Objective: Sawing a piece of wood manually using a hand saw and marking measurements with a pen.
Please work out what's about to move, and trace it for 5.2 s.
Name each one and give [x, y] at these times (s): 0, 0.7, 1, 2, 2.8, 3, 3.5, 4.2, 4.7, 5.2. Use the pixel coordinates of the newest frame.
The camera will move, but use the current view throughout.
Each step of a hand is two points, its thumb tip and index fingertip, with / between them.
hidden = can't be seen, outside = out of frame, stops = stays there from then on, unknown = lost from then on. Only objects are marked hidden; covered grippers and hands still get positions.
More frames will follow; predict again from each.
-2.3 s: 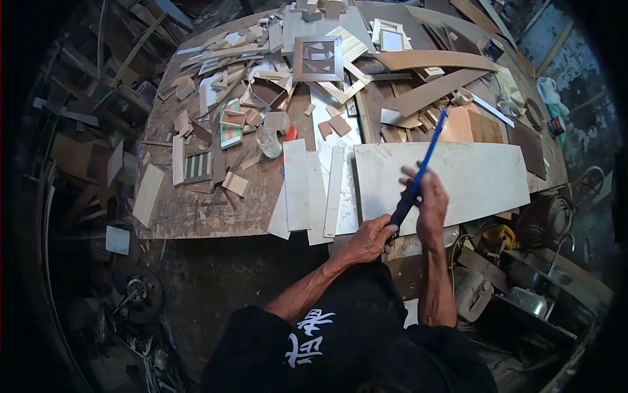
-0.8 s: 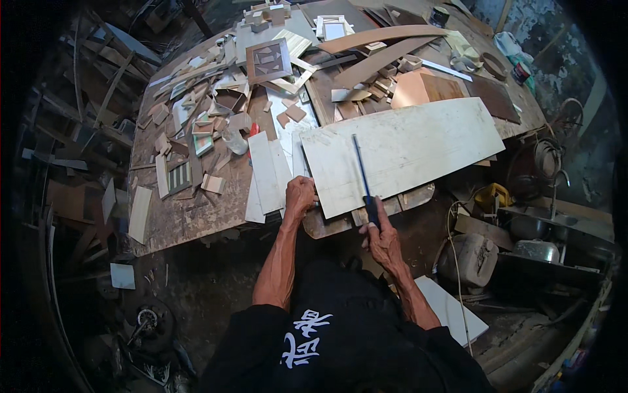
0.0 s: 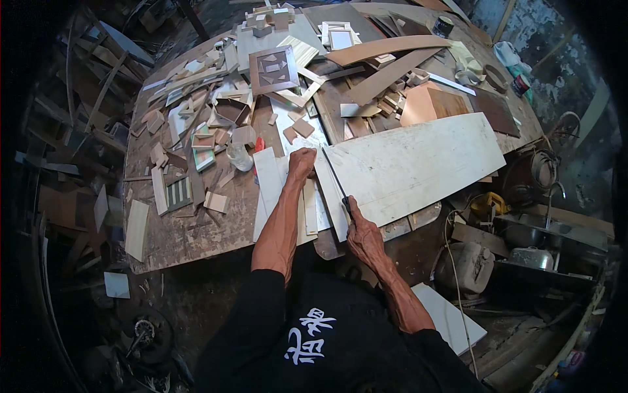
blue hand saw with black handle: [341, 189] [338, 187] [337, 175] [345, 181] [343, 183] [341, 185] [339, 181] [336, 170] [335, 178] [337, 178]
right hand: [354, 226]/[353, 197] [350, 224]/[348, 193] [350, 214]/[348, 180] [354, 221]/[356, 185] [358, 219]/[355, 189] [354, 222]/[351, 190] [352, 223]/[350, 186] [348, 210]/[347, 176] [346, 215]/[346, 181] [348, 219]/[349, 182]

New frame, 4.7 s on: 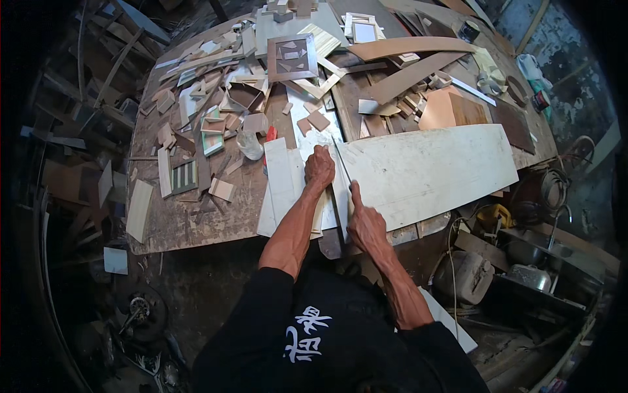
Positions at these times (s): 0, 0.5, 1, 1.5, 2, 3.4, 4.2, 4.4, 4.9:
blue hand saw with black handle: [348, 176] [351, 176] [349, 161] [349, 166] [352, 181] [353, 165] [353, 161] [353, 179] [355, 174]
left hand: [327, 147]/[323, 154] [328, 147]/[326, 152] [332, 146]/[330, 152] [332, 148]/[330, 152] [328, 148]/[326, 153] [335, 144]/[333, 150] stops
right hand: [356, 216]/[360, 180] [357, 220]/[363, 182] [356, 200]/[360, 167] [356, 206]/[360, 171] [359, 221]/[362, 186] [360, 206]/[365, 172] [359, 199]/[364, 163] [359, 220]/[365, 185] [359, 213]/[364, 177]

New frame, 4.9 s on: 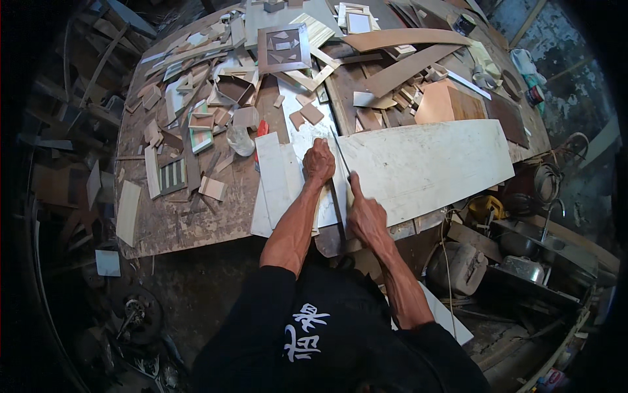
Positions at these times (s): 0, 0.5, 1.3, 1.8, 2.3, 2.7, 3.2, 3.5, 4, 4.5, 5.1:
blue hand saw with black handle: [348, 170] [346, 150] [345, 155] [344, 156] [345, 154] [353, 177] [349, 175] [345, 156] [346, 166] [352, 181] [351, 155]
left hand: [326, 141]/[325, 146] [329, 140]/[327, 146] [327, 141]/[326, 146] [324, 147]/[320, 156] [336, 159]/[331, 166] [331, 155]/[328, 163] [329, 157]/[324, 166] [335, 156]/[329, 165] stops
right hand: [354, 210]/[358, 173] [352, 189]/[356, 157] [353, 194]/[355, 162] [351, 190]/[353, 159] [350, 188]/[355, 157] [362, 216]/[364, 184] [360, 216]/[361, 181] [354, 192]/[355, 162] [356, 202]/[357, 171] [362, 220]/[361, 186] [357, 194]/[360, 162]

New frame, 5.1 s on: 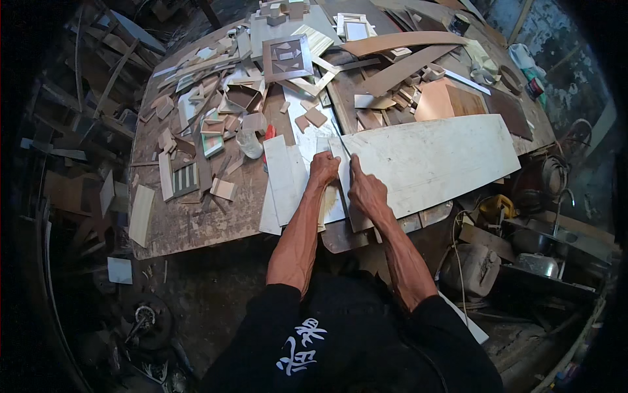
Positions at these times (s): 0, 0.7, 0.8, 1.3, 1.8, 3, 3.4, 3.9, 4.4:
blue hand saw with black handle: [348, 153] [363, 185] [359, 183] [346, 162] [351, 157] [346, 174] [348, 177] [346, 154] [343, 168]
large pale plywood board: [430, 166] [431, 167] [429, 166] [425, 164] [428, 164] [418, 166] [417, 165] [426, 165] [420, 161]
left hand: [336, 160]/[331, 167] [333, 161]/[321, 150] [333, 161]/[318, 149] [333, 160]/[325, 163] [339, 160]/[333, 164] [329, 164]/[322, 167] [330, 162]/[324, 167] [338, 161]/[331, 165] [329, 163]/[322, 166]
right hand: [357, 191]/[358, 160] [373, 225]/[373, 190] [369, 218]/[369, 188] [355, 196]/[357, 166] [363, 188]/[362, 160] [360, 210]/[357, 177] [361, 217]/[359, 183] [356, 184]/[355, 153] [357, 205]/[354, 173]

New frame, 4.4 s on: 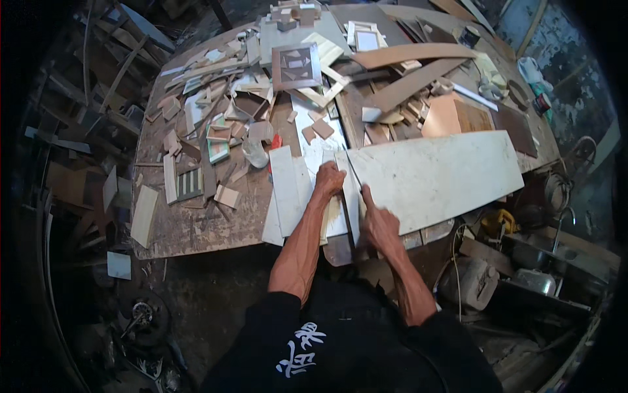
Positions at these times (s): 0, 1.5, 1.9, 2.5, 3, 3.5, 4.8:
blue hand saw with black handle: [358, 181] [364, 184] [366, 175] [397, 204] [435, 208] [389, 206] [363, 181]
large pale plywood board: [435, 181] [445, 183] [449, 186] [444, 186] [446, 186] [446, 185] [441, 183]
left hand: [344, 173]/[337, 176] [349, 174]/[342, 176] [352, 172]/[345, 176] [347, 175]/[340, 173] [369, 208]/[385, 189] [338, 162]/[328, 156] [340, 152]/[340, 156]
right hand: [369, 220]/[369, 187] [372, 216]/[372, 187] [371, 214]/[375, 180] [396, 252]/[400, 220] [430, 248]/[444, 223] [398, 244]/[402, 215] [370, 218]/[374, 188]

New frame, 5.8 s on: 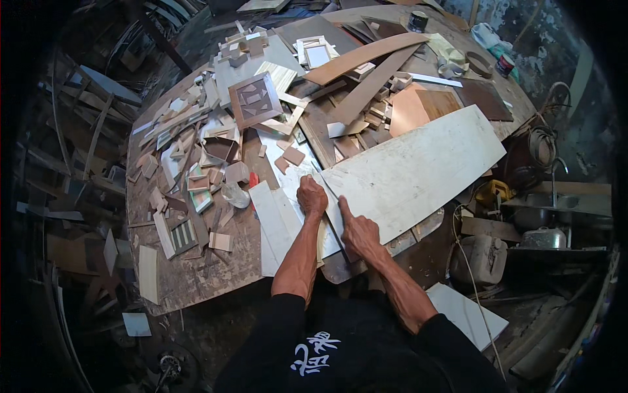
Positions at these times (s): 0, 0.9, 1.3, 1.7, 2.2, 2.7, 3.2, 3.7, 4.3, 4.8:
blue hand saw with black handle: [336, 195] [339, 209] [338, 202] [336, 203] [339, 209] [340, 215] [337, 199] [343, 215] stops
right hand: [350, 230]/[345, 201] [355, 245]/[350, 218] [354, 238]/[348, 207] [353, 236]/[347, 203] [356, 245]/[349, 212] [359, 247]/[351, 216] [355, 235]/[347, 204] [361, 252]/[355, 219] [361, 246]/[353, 216] [360, 247]/[353, 217]

